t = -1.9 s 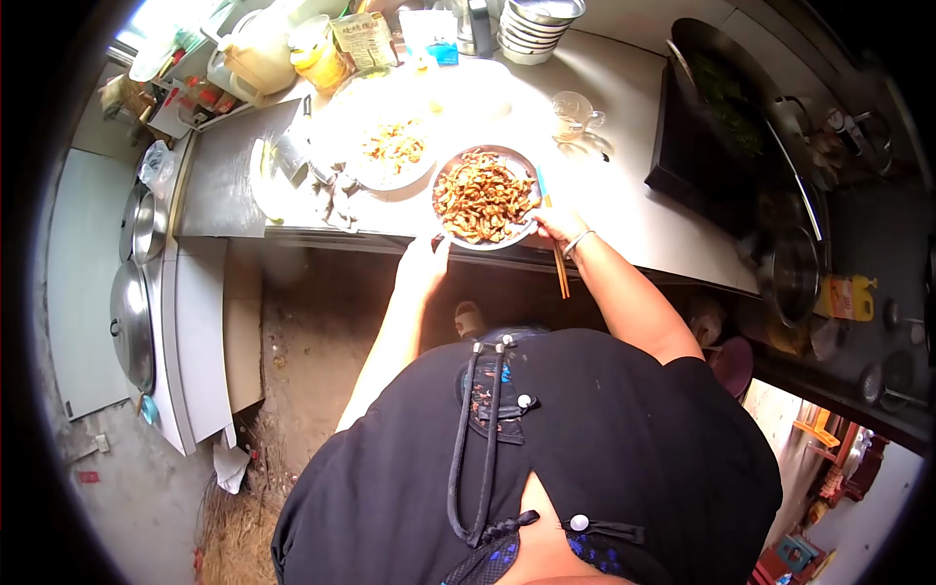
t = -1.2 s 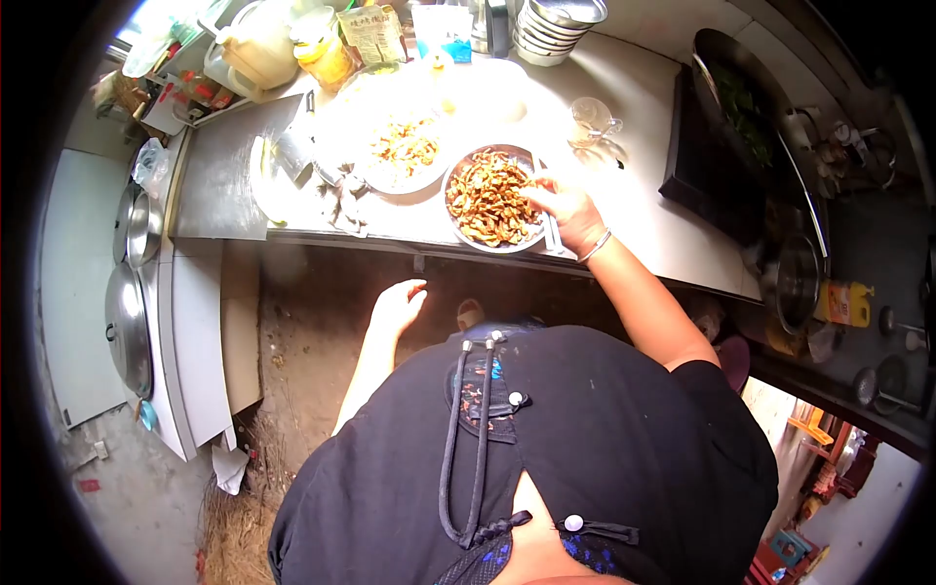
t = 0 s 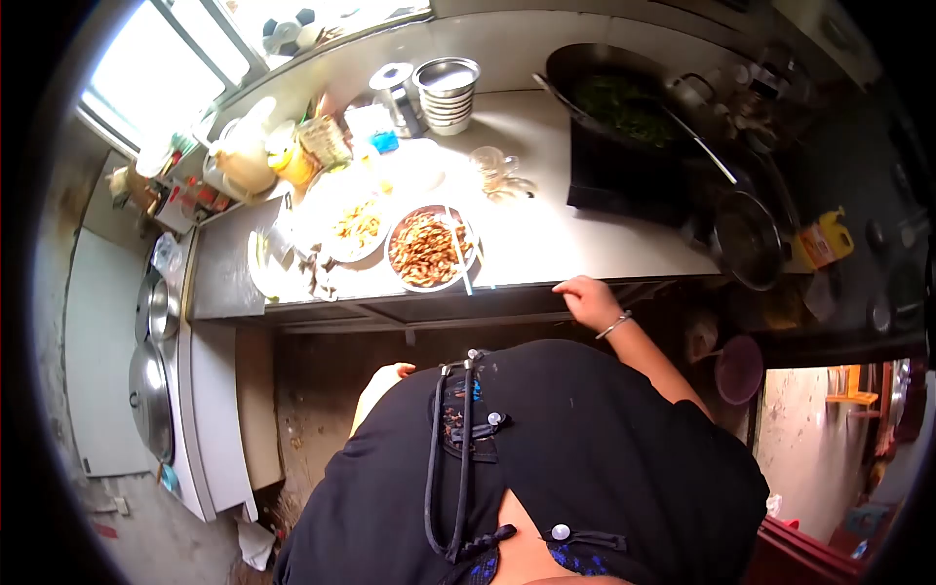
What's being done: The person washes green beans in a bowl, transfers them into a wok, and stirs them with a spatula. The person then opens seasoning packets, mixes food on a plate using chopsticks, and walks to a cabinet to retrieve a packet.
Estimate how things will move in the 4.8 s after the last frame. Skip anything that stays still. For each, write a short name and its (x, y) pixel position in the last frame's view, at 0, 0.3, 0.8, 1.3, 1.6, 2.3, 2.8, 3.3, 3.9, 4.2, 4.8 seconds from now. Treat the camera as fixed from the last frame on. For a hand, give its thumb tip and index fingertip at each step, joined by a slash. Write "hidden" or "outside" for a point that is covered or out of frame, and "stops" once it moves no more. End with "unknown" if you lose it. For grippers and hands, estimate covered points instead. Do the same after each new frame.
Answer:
long metal spatula: (684, 129) (684, 129) (679, 119) (703, 139) (662, 91) (652, 104) (689, 99) (700, 99) (717, 103) (657, 98) (678, 102)
green beans: (624, 110) (624, 110) (624, 110) (619, 109) (614, 102) (613, 111) (622, 101) (605, 110) (610, 126) (599, 129) (626, 124)
left hand: (413, 376)/(412, 372) (422, 367)/(421, 364) (417, 357)/(418, 355) (396, 325)/(395, 323) (385, 240)/(383, 235) (561, 117)/(544, 89) (567, 120)/(551, 89) (569, 123)/(559, 90) (566, 108)/(556, 85) (551, 101)/(539, 93) (548, 100)/(517, 95)
right hand: (571, 290)/(562, 287) (718, 201)/(721, 182) (709, 152)/(713, 139) (724, 120)/(740, 126) (704, 102)/(697, 98) (710, 112)/(710, 114) (740, 95)/(734, 92) (738, 90)/(741, 83) (753, 86)/(756, 83) (710, 102)/(715, 98) (740, 104)/(737, 98)

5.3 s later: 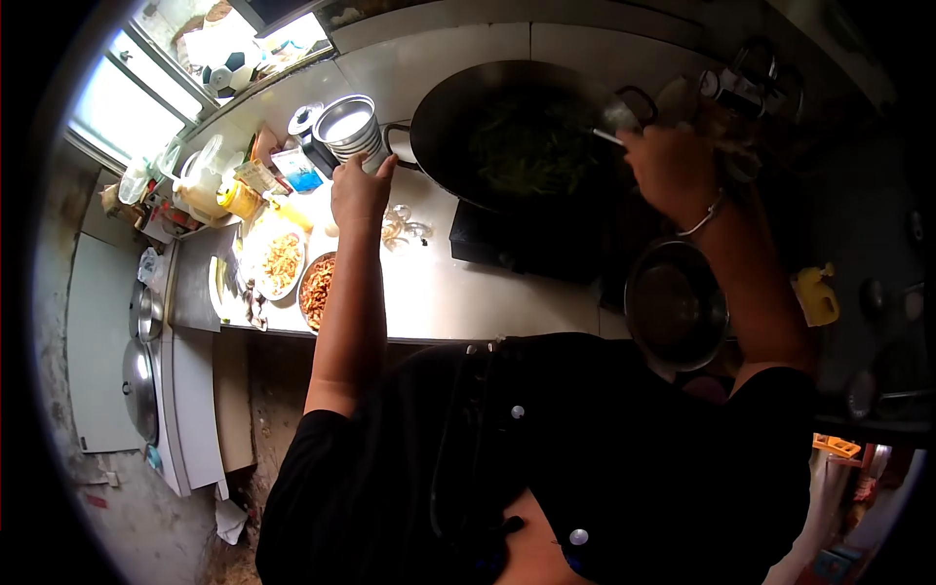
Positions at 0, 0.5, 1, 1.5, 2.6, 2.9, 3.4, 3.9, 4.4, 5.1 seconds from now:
long metal spatula: (603, 136) (564, 187) (568, 206) (568, 206) hidden hidden hidden hidden hidden hidden
left hand: (392, 158)/(361, 156) (389, 179)/(379, 173) (451, 333)/(448, 327) (499, 410)/(499, 399) (706, 494)/(704, 483) (748, 509)/(747, 501) (772, 530)/(773, 522) (790, 520)/(789, 511) (816, 515)/(816, 509) (823, 538)/(822, 533)
right hand: (638, 153)/(628, 133) (605, 261)/(590, 219) (561, 438)/(574, 424) (512, 549)/(517, 548) outside (617, 583)/(615, 582) outside (716, 584)/(714, 582) outside outside

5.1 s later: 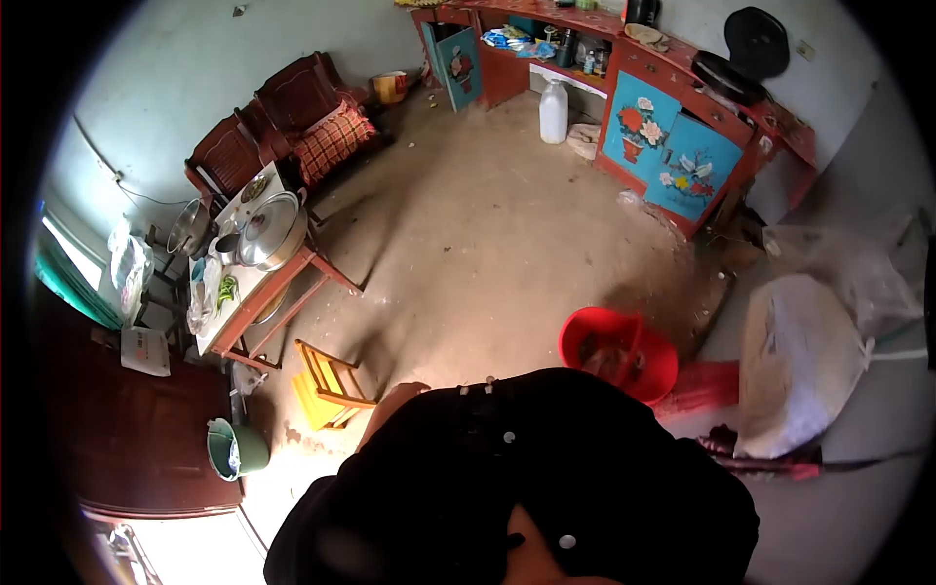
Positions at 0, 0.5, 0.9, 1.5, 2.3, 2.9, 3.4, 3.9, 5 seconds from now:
blue and white seasoning packet: hidden hidden hidden (504, 39) (504, 39) (504, 39) (504, 39) (496, 37) (414, 45)
left hand: (434, 400)/(428, 394) (398, 304)/(394, 304) (404, 206)/(403, 209) (417, 148)/(414, 154) (416, 82)/(416, 87) (414, 92)/(413, 96) (419, 92)/(416, 98) (424, 92)/(421, 99) (406, 53)/(398, 62)
right hand: (609, 405)/(611, 408) (562, 300)/(564, 306) (543, 272)/(545, 277) (541, 188)/(544, 190) (522, 153)/(525, 155) (520, 116)/(518, 118) (497, 42)/(499, 39) (499, 34)/(498, 31) (426, 36)/(418, 35)

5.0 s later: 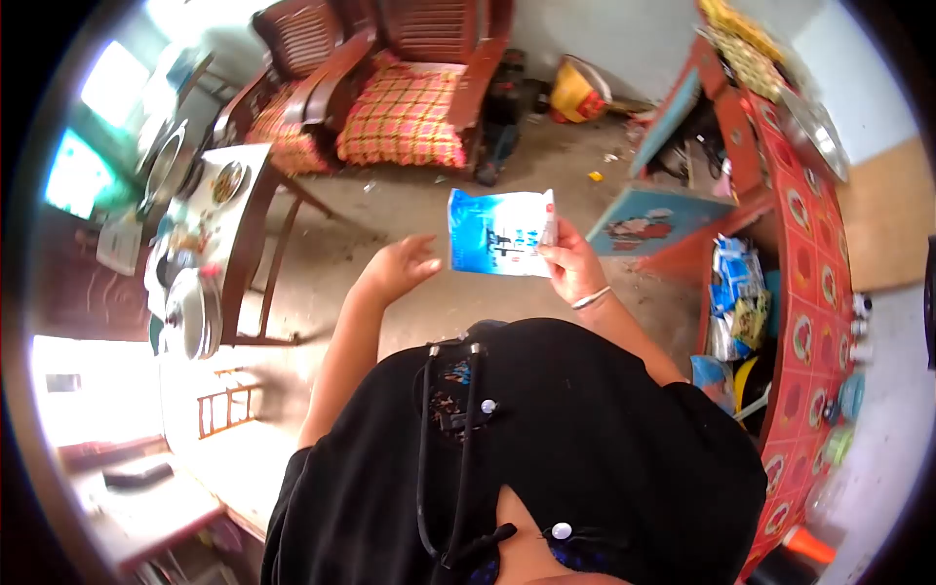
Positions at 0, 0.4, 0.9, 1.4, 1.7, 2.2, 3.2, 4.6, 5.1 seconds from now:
blue and white seasoning packet: (502, 233) (325, 305) (238, 352) (188, 359) (178, 378) (181, 421) (178, 490) (163, 519) (170, 516)
left hand: (438, 265)/(427, 244) (308, 330)/(294, 320) (233, 373)/(231, 389) (171, 375)/(187, 389) (167, 391)/(185, 410) (165, 442)/(181, 447) (168, 505)/(181, 508) (155, 522)/(163, 529) (160, 521)/(167, 527)
right hand: (543, 253)/(540, 214) (328, 317)/(319, 294) (233, 350)/(234, 338) (179, 350)/(180, 353) (170, 376)/(169, 374) (173, 415)/(174, 415) (166, 484)/(169, 486) (158, 483)/(166, 478) (158, 505)/(165, 508)

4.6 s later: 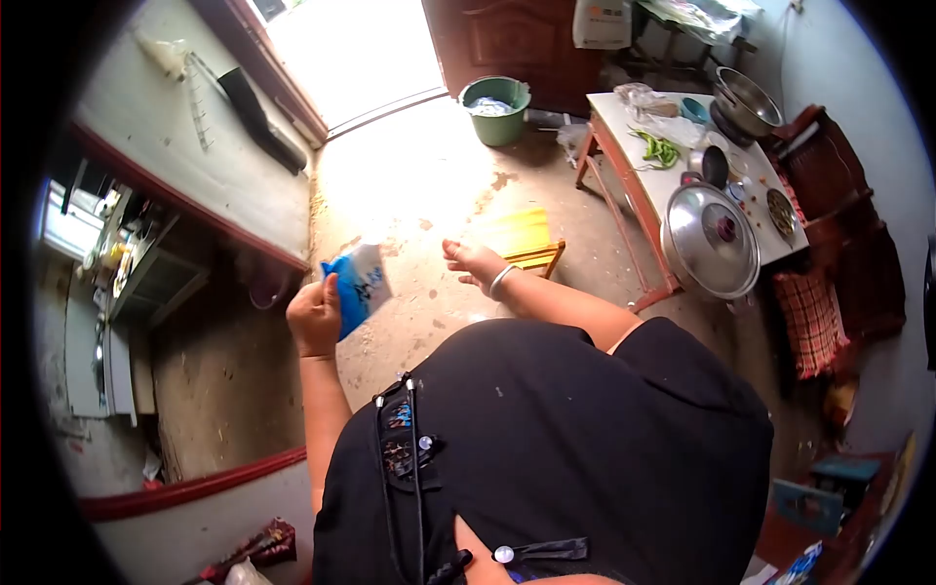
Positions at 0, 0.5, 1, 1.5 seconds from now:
blue and white seasoning packet: (357, 288) (377, 303) (349, 330) (319, 347)
left hand: (337, 276)/(330, 302) (346, 284)/(340, 304) (357, 355)/(304, 319) (321, 365)/(284, 351)
right hand: (439, 246)/(439, 249) (398, 270)/(383, 280) (355, 303)/(352, 302) (320, 325)/(318, 322)

